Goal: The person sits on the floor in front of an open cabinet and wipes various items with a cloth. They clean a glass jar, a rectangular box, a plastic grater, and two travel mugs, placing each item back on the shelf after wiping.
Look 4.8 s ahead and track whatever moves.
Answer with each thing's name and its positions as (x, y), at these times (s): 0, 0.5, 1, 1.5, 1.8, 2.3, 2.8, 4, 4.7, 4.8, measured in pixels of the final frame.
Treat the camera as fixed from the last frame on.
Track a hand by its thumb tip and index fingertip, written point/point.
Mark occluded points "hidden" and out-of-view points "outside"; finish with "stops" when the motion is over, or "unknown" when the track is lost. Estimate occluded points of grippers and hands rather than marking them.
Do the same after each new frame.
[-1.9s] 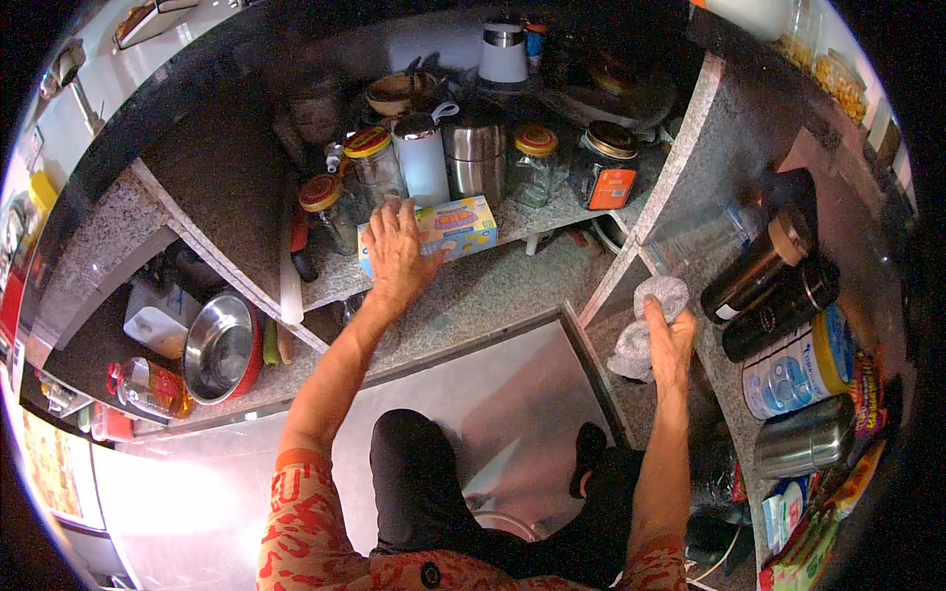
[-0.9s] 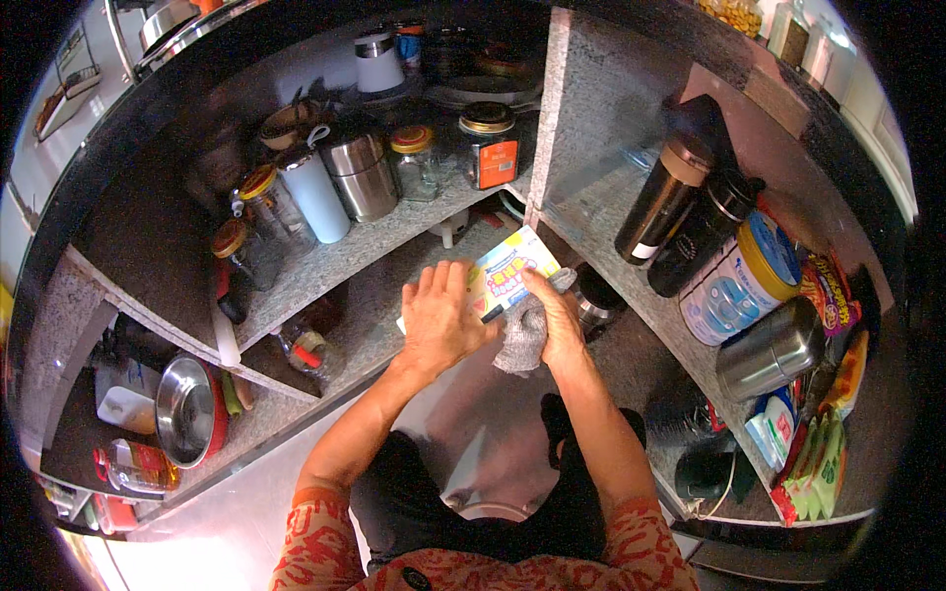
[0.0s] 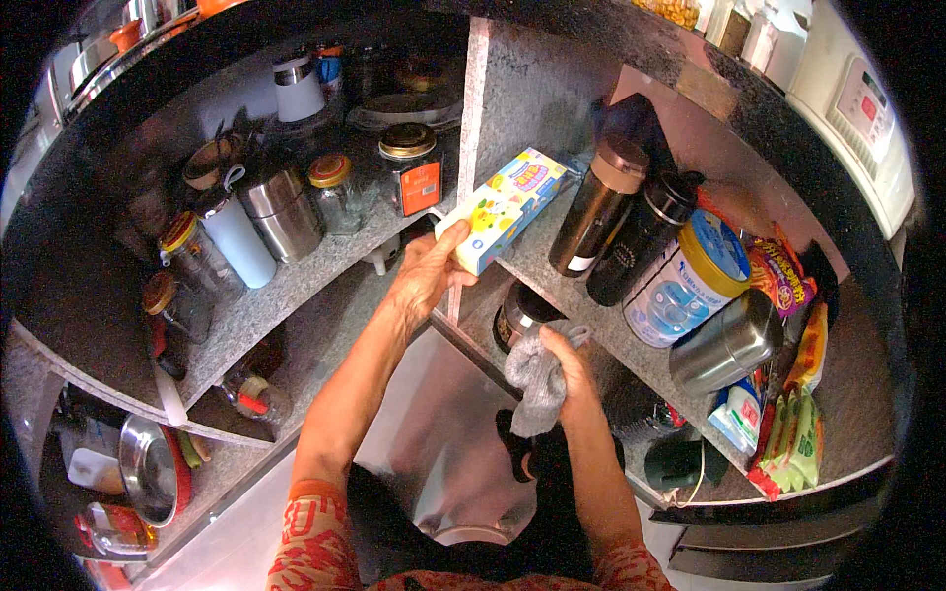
colorful rectangular box: (503, 208) (517, 180) (531, 195) stops
gray cleaning cloth: (538, 375) (515, 387) (544, 422) (563, 424) (593, 392) (454, 402) (414, 455) (494, 403) (567, 418) (578, 405)
bronze travel mug: (597, 205) (597, 205) (597, 205) (598, 205) (551, 225) (444, 402) (415, 413) (428, 399) (487, 432) (496, 437)
left hand: (461, 224)/(471, 238) (481, 185)/(467, 207) (561, 250)/(532, 222) (605, 239)/(574, 195) (584, 266)/(544, 212) (459, 408)/(454, 361) (400, 399)/(421, 361) (399, 385)/(406, 342) (505, 475)/(480, 373) (501, 483)/(488, 385)
right hand: (543, 329)/(542, 328) (516, 351)/(512, 351) (542, 394)/(535, 386) (574, 399)/(566, 382) (621, 367)/(625, 351) (444, 406)/(446, 339) (413, 506)/(396, 424) (480, 414)/(462, 407) (579, 404)/(559, 354) (591, 388)/(580, 350)

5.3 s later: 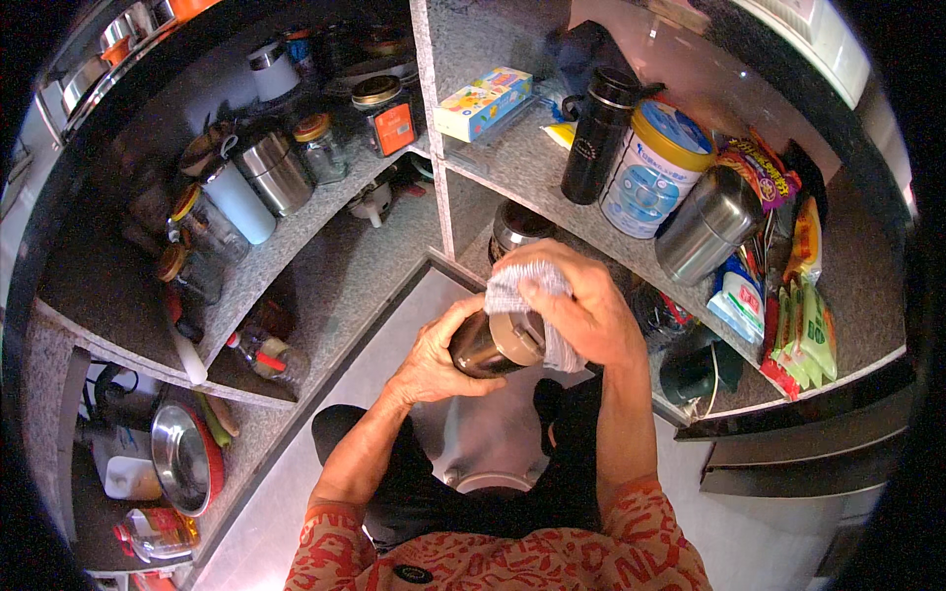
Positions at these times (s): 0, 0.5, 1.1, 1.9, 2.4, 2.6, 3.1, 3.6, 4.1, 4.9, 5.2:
gray cleaning cloth: (532, 298) (506, 370) (537, 266) (519, 264) (436, 323) (474, 298) (479, 306) (491, 339) (465, 369) (484, 317) (449, 311)
bronze travel mug: (495, 340) (469, 359) (498, 342) (471, 322) (416, 284) (440, 311) (416, 295) (396, 275) (392, 285) (403, 290) (405, 273)
left hand: (499, 385)/(494, 304) (486, 392)/(495, 322) (500, 405)/(477, 299) (449, 325)/(468, 278) (410, 292)/(411, 263) (425, 304)/(449, 272) (401, 289)/(411, 265) (388, 275)/(373, 254) (396, 280)/(383, 250) (407, 309)/(412, 265) (422, 299)/(387, 253)
right hand: (526, 288)/(511, 273) (503, 385)/(506, 358) (559, 242)/(508, 239) (531, 241)/(495, 237) (430, 338)/(436, 274) (456, 299)/(470, 244) (472, 287)/(453, 298) (505, 293)/(461, 293) (487, 286)/(459, 286) (473, 290)/(458, 291) (446, 331)/(434, 283)

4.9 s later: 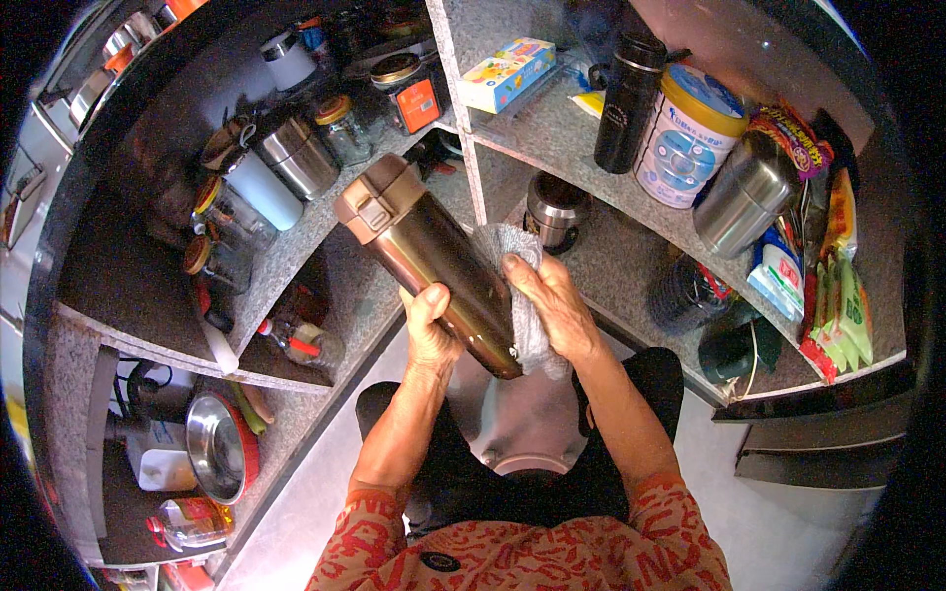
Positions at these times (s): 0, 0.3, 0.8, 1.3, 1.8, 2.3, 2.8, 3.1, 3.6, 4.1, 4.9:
gray cleaning cloth: (520, 293) (484, 286) (547, 247) (576, 274) (576, 251) (527, 304) (509, 334) (509, 336) (479, 296) (552, 252) (590, 250)
bronze travel mug: (435, 266) (436, 249) (510, 313) (523, 326) (524, 314) (470, 271) (422, 254) (411, 248) (422, 237) (508, 302) (536, 321)
left hand: (439, 285)/(443, 241) (455, 275)/(417, 229) (514, 326)/(509, 269) (532, 366)/(523, 269) (526, 343)/(524, 274) (465, 276)/(462, 228) (408, 242)/(394, 225) (408, 239)/(374, 227) (432, 249)/(426, 230) (514, 309)/(505, 263) (541, 351)/(536, 283)
right hand: (508, 264)/(493, 266) (481, 308)/(467, 257) (541, 236)/(529, 204) (552, 292)/(542, 248) (577, 235)/(571, 204) (515, 259)/(495, 280) (532, 267)/(486, 280) (516, 279)/(487, 299) (469, 328)/(484, 254) (537, 243)/(523, 228) (609, 229)/(558, 231)

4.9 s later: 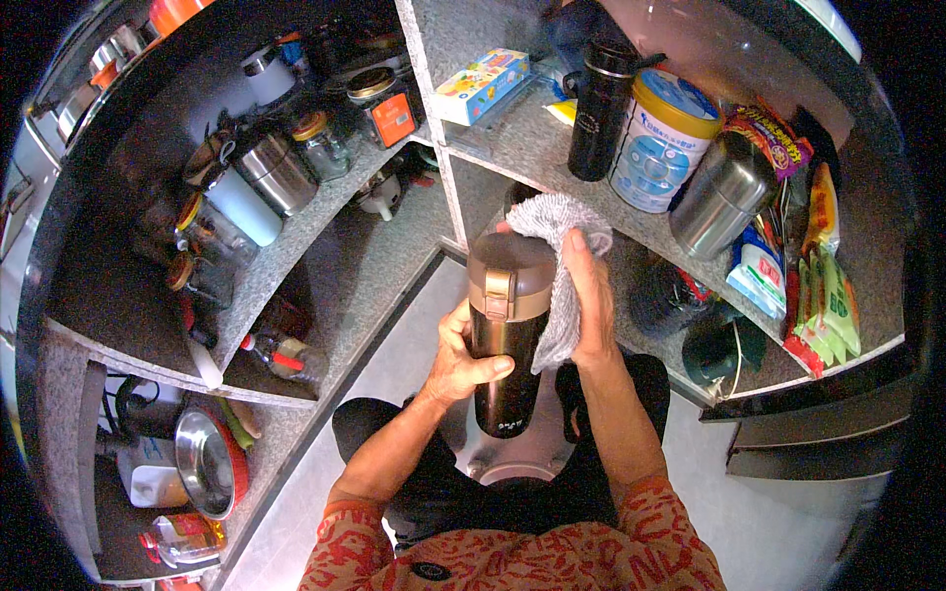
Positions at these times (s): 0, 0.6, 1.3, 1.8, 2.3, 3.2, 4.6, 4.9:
gray cleaning cloth: (559, 259) (520, 288) (533, 261) (590, 324) (569, 269) (506, 339) (584, 308) (578, 327)
bronze travel mug: (508, 331) (478, 302) (504, 360) (515, 375) (515, 345) (411, 269) (539, 101) (529, 92)
left hand: (514, 360)/(508, 293) (458, 296)/(459, 253) (495, 396)/(514, 315) (499, 423)/(537, 353) (517, 377)/(519, 304) (401, 271)/(394, 242) (564, 129)/(515, 89) (554, 118)/(506, 76)
right hand: (576, 238)/(526, 241) (505, 272)/(503, 254) (556, 236)/(490, 264) (636, 361)/(571, 362) (579, 237)/(532, 239) (471, 357)/(465, 316) (561, 310)/(567, 274) (555, 338)/(561, 301)

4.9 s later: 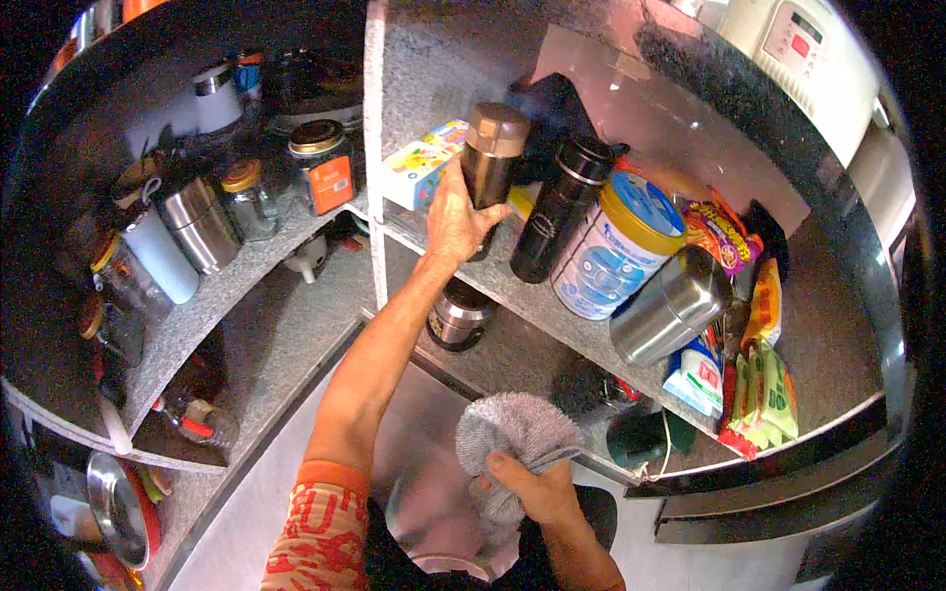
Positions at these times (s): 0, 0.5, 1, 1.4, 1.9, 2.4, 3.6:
gray cleaning cloth: (513, 446) (514, 462) (533, 454) (548, 449) (580, 424) (546, 474) (558, 410)
black travel mug: (559, 208) (559, 208) (564, 207) (487, 345) (507, 457) (478, 458) (488, 446)
left hand: (508, 211)/(465, 156) (557, 226)/(524, 179) (572, 254)/(530, 192) (502, 363)/(486, 331) (523, 495)/(518, 424) (503, 495)/(490, 410) (500, 491)/(485, 401)
right hand: (488, 459)/(495, 417) (485, 481)/(485, 439) (507, 467)/(508, 423) (514, 486)/(560, 397) (586, 402)/(577, 359) (526, 500)/(529, 459) (568, 394)/(541, 373)

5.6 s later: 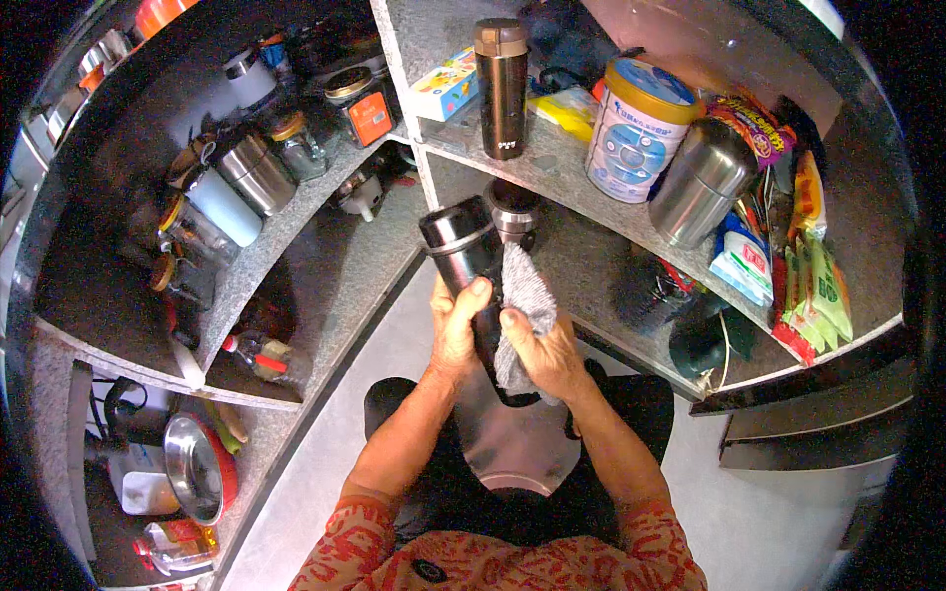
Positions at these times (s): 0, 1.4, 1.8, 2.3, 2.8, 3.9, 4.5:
gray cleaning cloth: (522, 313) (570, 275) (523, 327) (563, 283) (580, 287) (554, 295) (504, 331)
black travel mug: (480, 295) (487, 304) (520, 329) (529, 339) (533, 343) (518, 337) (446, 286)
left hand: (486, 285)/(478, 253) (459, 285)/(492, 280) (515, 320)/(516, 285) (528, 330)/(528, 295) (529, 341)/(537, 303) (527, 330)/(525, 295) (449, 284)/(448, 258)
right hand: (507, 315)/(513, 274) (559, 268)/(580, 245) (526, 335)/(529, 288) (569, 283)/(571, 240) (601, 263)/(575, 240) (562, 275)/(557, 241) (503, 327)/(508, 283)

